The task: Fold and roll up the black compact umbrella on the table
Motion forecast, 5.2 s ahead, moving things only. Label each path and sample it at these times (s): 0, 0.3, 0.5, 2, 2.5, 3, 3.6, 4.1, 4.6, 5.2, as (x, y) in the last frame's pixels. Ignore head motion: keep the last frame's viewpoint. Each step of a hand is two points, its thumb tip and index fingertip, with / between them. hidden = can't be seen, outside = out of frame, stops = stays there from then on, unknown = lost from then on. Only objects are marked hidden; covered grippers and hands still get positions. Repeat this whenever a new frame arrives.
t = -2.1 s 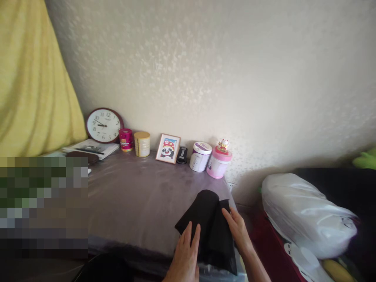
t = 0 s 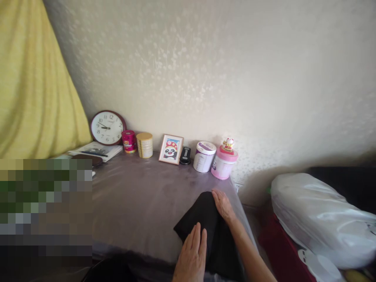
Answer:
black compact umbrella: (206, 230) (206, 230) (207, 230) (213, 216) (206, 222) (210, 227) (209, 229) (208, 229) stops
left hand: (189, 256)/(205, 231) (191, 261)/(204, 229) (191, 270)/(202, 228) (191, 237)/(191, 230) (187, 243)/(192, 222) (190, 256)/(189, 219) (189, 261)/(191, 230) (192, 263)/(194, 232) (193, 255)/(194, 240) (189, 247)/(202, 230)
right hand: (214, 193)/(209, 190) (208, 210)/(202, 205) (217, 197)/(213, 193) unknown

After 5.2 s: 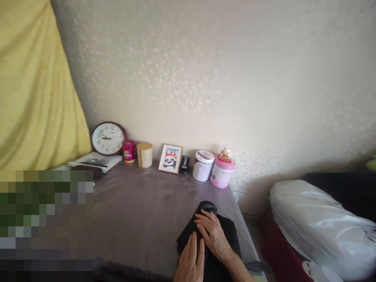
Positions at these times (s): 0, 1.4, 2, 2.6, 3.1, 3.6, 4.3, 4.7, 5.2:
left hand: (190, 261)/(203, 241) outside/(199, 239) outside/(197, 240) (189, 275)/(191, 248) (198, 270)/(200, 252) (192, 272)/(200, 248) (193, 278)/(200, 248) outside/(200, 246) outside/(197, 239)
right hand: (199, 226)/(193, 224) (226, 238)/(223, 231) (202, 218)/(202, 213) (195, 220)/(193, 224) (193, 226)/(189, 233) (199, 225)/(192, 223) (235, 224)/(231, 226) (229, 232)/(228, 232) (223, 221)/(217, 218)

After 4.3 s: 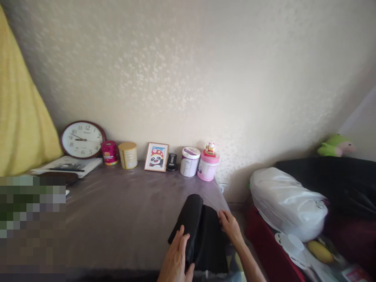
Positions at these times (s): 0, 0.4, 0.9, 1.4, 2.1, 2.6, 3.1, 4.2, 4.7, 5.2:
black compact umbrella: (198, 233) (198, 231) (196, 230) (192, 229) (191, 230) (192, 229) (193, 231) (198, 234) (198, 229) (198, 223)
left hand: (183, 264)/(189, 236) (177, 273)/(189, 235) (178, 276)/(186, 229) (179, 273)/(186, 235) (187, 256)/(189, 238) (184, 260)/(188, 230) (184, 267)/(186, 229) (180, 248)/(182, 228) (181, 247)/(183, 230) (190, 253)/(187, 224)
right hand: (219, 211)/(216, 213) (214, 218)/(214, 218) (208, 208)/(203, 207) (187, 204)/(189, 200) (180, 211)/(177, 216) (185, 223)/(177, 221) (191, 195)/(187, 194) (219, 215)/(215, 213) unknown

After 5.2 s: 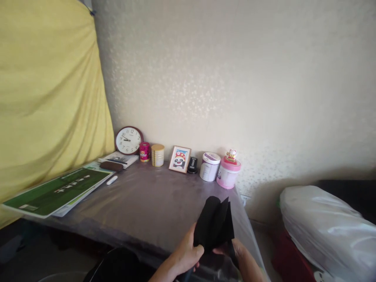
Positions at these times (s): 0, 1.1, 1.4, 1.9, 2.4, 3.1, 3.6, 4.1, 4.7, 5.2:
black compact umbrella: (213, 226) (217, 235) (215, 233) (213, 232) (213, 230) (216, 235) (215, 235) (216, 234) (212, 232) (212, 232)
left hand: (203, 249)/(202, 223) (197, 258)/(197, 224) (197, 260)/(197, 226) (196, 255)/(196, 233) (199, 258)/(200, 225) (198, 256)/(200, 226) (199, 257)/(198, 225) (194, 263)/(198, 226) (194, 266)/(198, 226) (194, 262)/(194, 222)

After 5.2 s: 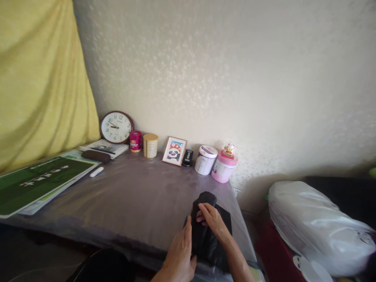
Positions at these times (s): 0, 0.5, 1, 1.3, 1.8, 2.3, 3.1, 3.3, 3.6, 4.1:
left hand: (190, 259)/(190, 218) (192, 250)/(189, 229) (195, 252)/(199, 222) (195, 254)/(198, 225) (195, 251)/(196, 222) (194, 257)/(196, 221) (188, 259)/(192, 222) (188, 258)/(189, 217) (189, 257)/(191, 217) (194, 256)/(195, 221)
right hand: (200, 205)/(197, 209) (196, 209)/(192, 213) (197, 216)/(191, 215) (198, 206)/(192, 209) (228, 203)/(225, 202) (224, 225)/(225, 223) (199, 207)/(202, 200) (197, 206)/(195, 206) (195, 207)/(194, 213) (196, 209)/(192, 214)

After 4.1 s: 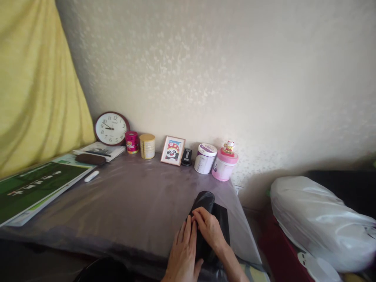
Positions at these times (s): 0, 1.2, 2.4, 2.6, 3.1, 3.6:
left hand: (196, 261)/(196, 224) (192, 259)/(192, 224) (188, 259)/(190, 225) (188, 258)/(189, 225) (188, 256)/(187, 224) (185, 256)/(186, 226)
right hand: (196, 212)/(192, 217) (230, 216)/(225, 216) (200, 208)/(203, 200) (194, 210)/(194, 202) (194, 213)/(190, 206) (197, 201)/(192, 200)

